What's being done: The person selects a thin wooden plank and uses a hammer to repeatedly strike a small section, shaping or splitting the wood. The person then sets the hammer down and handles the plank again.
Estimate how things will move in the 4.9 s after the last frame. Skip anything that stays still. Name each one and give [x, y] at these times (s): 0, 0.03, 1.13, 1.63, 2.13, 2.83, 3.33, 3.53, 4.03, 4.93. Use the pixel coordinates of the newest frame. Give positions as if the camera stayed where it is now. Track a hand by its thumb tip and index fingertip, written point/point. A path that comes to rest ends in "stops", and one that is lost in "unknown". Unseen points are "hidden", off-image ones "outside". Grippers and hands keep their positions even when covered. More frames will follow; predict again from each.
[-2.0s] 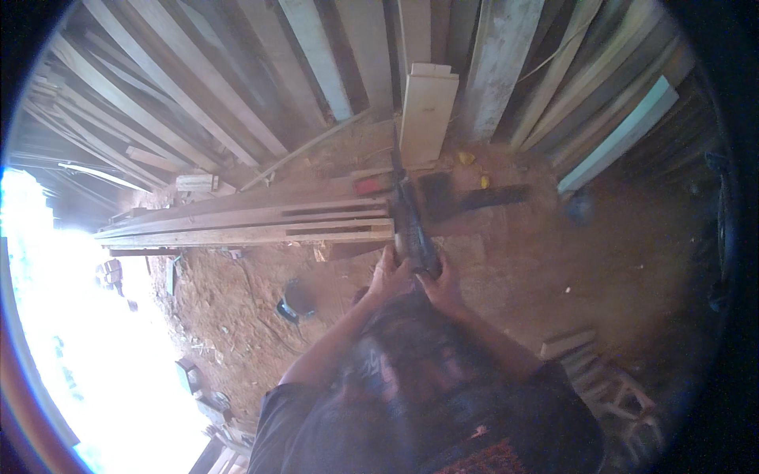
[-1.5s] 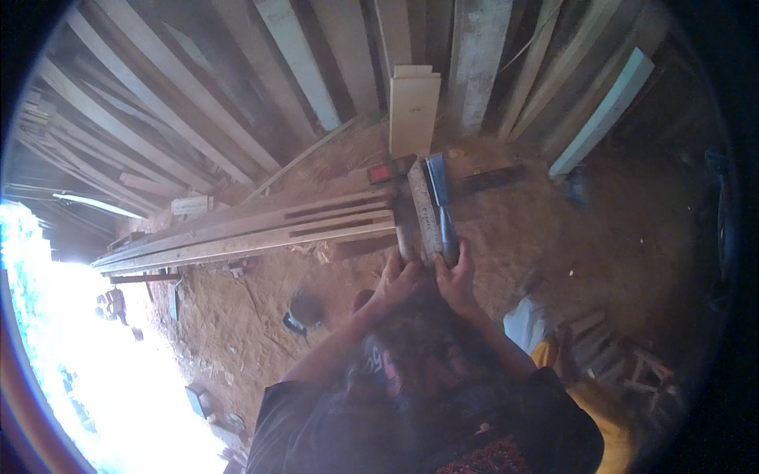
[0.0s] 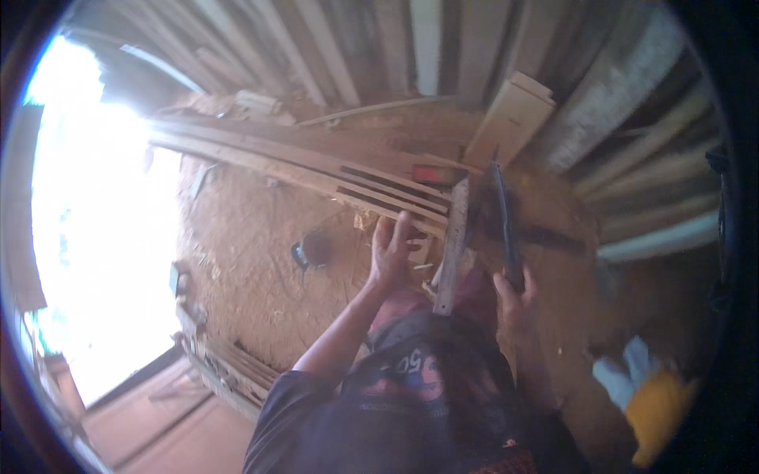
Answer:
chisel with a frayed wooden handle: [509, 235] [507, 230] [497, 232] [479, 205] [476, 196] [475, 204] [476, 204] [471, 209] stops
left hand: [398, 220]/[404, 221] [399, 218]/[404, 218] [450, 256]/[441, 247] [507, 228]/[502, 180] [494, 196]/[487, 169] [484, 209]/[476, 188] [481, 208]/[475, 194] [476, 208]/[470, 193] [471, 206]/[467, 186] [476, 208]/[456, 173]
right hand: [493, 278]/[500, 262] [497, 276]/[504, 258] [522, 258]/[513, 228] [514, 235]/[501, 204] [493, 210]/[486, 192] [479, 216]/[474, 199] [486, 220]/[477, 197] [484, 225]/[476, 202] [475, 224]/[463, 201] [461, 238]/[461, 183]

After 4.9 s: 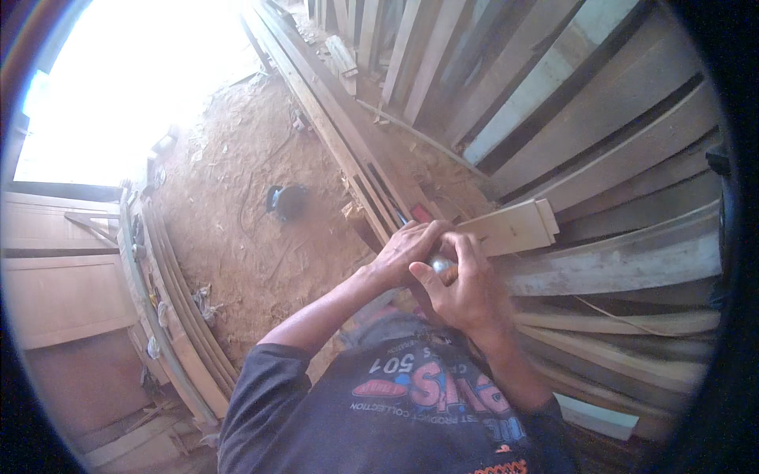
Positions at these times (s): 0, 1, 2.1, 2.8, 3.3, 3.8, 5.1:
chisel with a frayed wooden handle: [436, 258] [355, 106] hidden hidden [367, 107] [381, 117] [380, 109]
hatchet with a dark steel head: hidden [483, 280] [412, 87] [391, 140] [482, 133] [475, 83] [466, 110]
left hand: [441, 262]/[447, 229] [391, 103]/[387, 119] [409, 121]/[402, 119] [400, 165]/[396, 150] [407, 111]/[394, 118] [408, 121]/[402, 115] [411, 115]/[399, 117]
right hand: [419, 271]/[446, 237] [476, 320]/[484, 307] [430, 142]/[436, 123] [418, 194]/[428, 172] [462, 192]/[472, 172] [441, 161]/[450, 141] [454, 169]/[462, 151]

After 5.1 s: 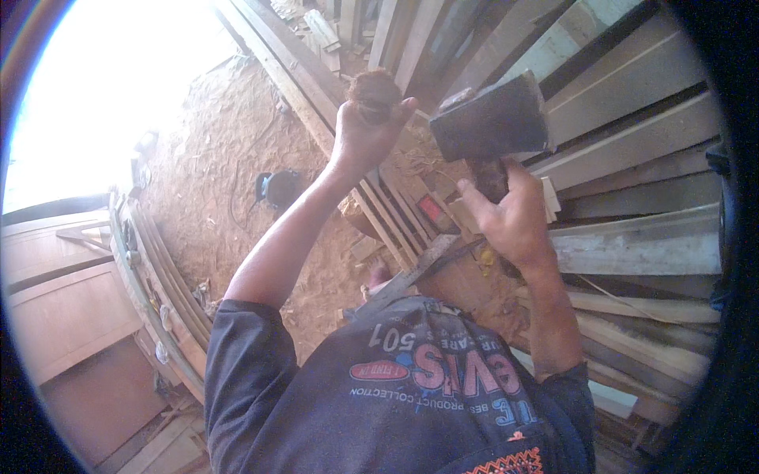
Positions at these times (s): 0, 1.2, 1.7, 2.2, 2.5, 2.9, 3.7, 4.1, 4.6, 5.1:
chisel with a frayed wooden handle: [374, 100] [376, 99] [380, 92] [377, 92] [362, 105] [366, 104] [372, 103] [381, 111] [382, 117] [382, 124]
hatchet with a dark steel head: [491, 121] [483, 84] [474, 68] [464, 46] [417, 48] [382, 84] [489, 106] [490, 62] [377, 137] [499, 112]
left hand: [411, 105]/[396, 106] [407, 105]/[399, 105] [407, 100]/[402, 98] [409, 102]/[403, 100] [399, 104]/[397, 93] [389, 138]/[392, 121] [410, 113]/[400, 118] [415, 114]/[407, 110] [399, 147]/[397, 136] [417, 132]/[409, 125]
right hand: [466, 177]/[475, 154] [458, 158]/[467, 134] [452, 144]/[461, 124] [442, 125]/[452, 105] [428, 124]/[436, 90] [410, 158]/[418, 115] [470, 175]/[478, 150] [455, 146]/[463, 122] [417, 184]/[427, 153] [476, 186]/[483, 161]

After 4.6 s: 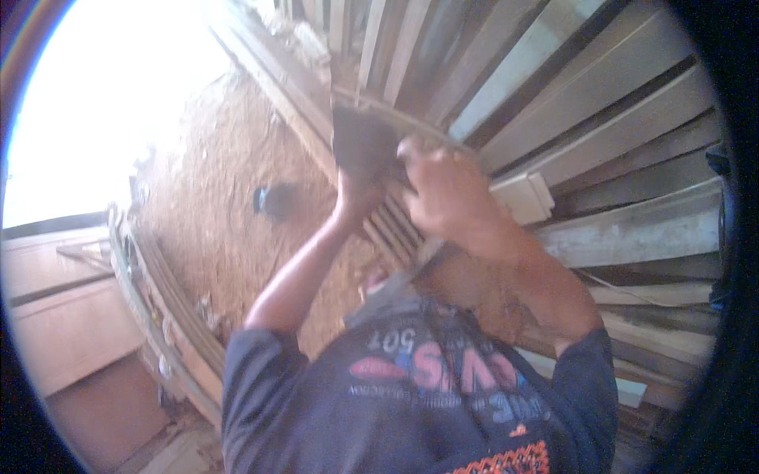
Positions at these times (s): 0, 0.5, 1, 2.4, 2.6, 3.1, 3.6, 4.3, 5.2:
chisel with a frayed wooden handle: [369, 123] [370, 129] hidden hidden [370, 153] [393, 160] [377, 139] [355, 112] [470, 281]
hatchet with a dark steel head: [364, 140] [476, 107] [397, 128] [423, 158] [528, 120] [554, 125] [431, 185] [492, 166] hidden
left hand: [387, 151]/[384, 140] [403, 134]/[395, 128] [397, 153]/[392, 136] [419, 183]/[411, 165] [412, 161]/[396, 155] [436, 167]/[419, 166] [415, 215]/[415, 198] [396, 115]/[378, 114] [487, 311]/[499, 296]
right hand: [405, 182]/[413, 153] [459, 179]/[464, 155] [427, 193]/[441, 173] [441, 215]/[449, 197] [479, 194]/[487, 175] [491, 195]/[505, 178] [434, 236]/[446, 215] [462, 213]/[470, 194] [463, 316]/[485, 293]

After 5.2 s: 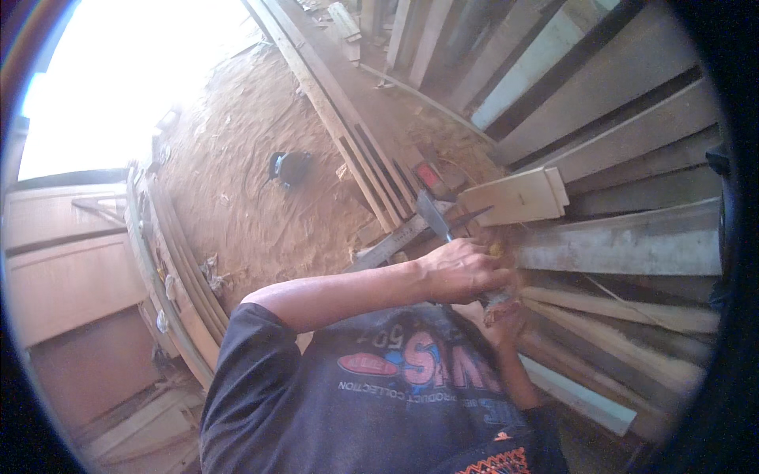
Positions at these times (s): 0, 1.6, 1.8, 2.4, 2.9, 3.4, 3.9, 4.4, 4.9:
chisel with a frayed wooden handle: [465, 255] [397, 107] [398, 109] [397, 111] [396, 112] [386, 116] [376, 120] [377, 199] [319, 172]
hatchet with a dark steel head: hidden [544, 178] [554, 147] [394, 129] [518, 113] [417, 139] [494, 152] [441, 170] [468, 163]
left hand: [479, 290]/[494, 275] [429, 113]/[410, 91] [430, 118]/[411, 95] [413, 134]/[407, 106] [425, 121]/[413, 99] [420, 143]/[427, 120] [405, 120]/[394, 112] [390, 213]/[380, 214] [347, 164]/[341, 165]
right hand: [457, 297]/[484, 277] [497, 200]/[503, 204] [501, 171]/[506, 184] [414, 169]/[426, 157] [482, 166]/[489, 152] [432, 193]/[445, 181] [461, 199]/[466, 198] [424, 210]/[434, 199] [443, 198]/[447, 188]

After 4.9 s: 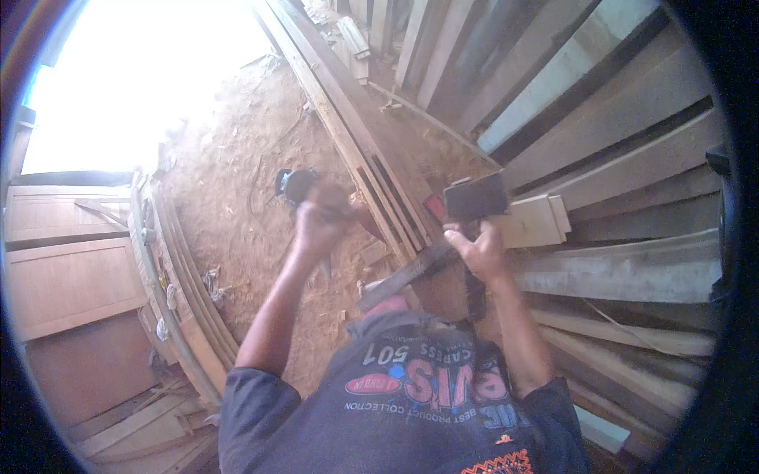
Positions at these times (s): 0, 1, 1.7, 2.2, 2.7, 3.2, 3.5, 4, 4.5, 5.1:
chisel with a frayed wooden handle: [331, 204] [387, 98] [384, 97] [381, 97] [371, 117] [362, 136] [357, 147] [371, 118] [367, 133] [362, 151]
hatchet with a dark steel head: [476, 198] [511, 179] [388, 103] [489, 81] [407, 86] [404, 74] [397, 117] [468, 73] [398, 121] [420, 134]
left hand: [358, 198]/[352, 198] [413, 99]/[408, 95] [400, 122]/[400, 114] [411, 103]/[403, 93] [412, 118]/[405, 104] [390, 134]/[394, 120] [392, 146]/[398, 131] [404, 123]/[394, 103] [407, 135]/[408, 121] [402, 153]/[401, 139]
right hand: [450, 232]/[454, 221] [470, 205]/[478, 209] [408, 153]/[424, 149] [447, 139]/[455, 128] [414, 138]/[431, 130] [400, 153]/[416, 145] [414, 163]/[427, 151] [433, 145]/[447, 131] [411, 157]/[422, 146] [430, 195]/[443, 176]

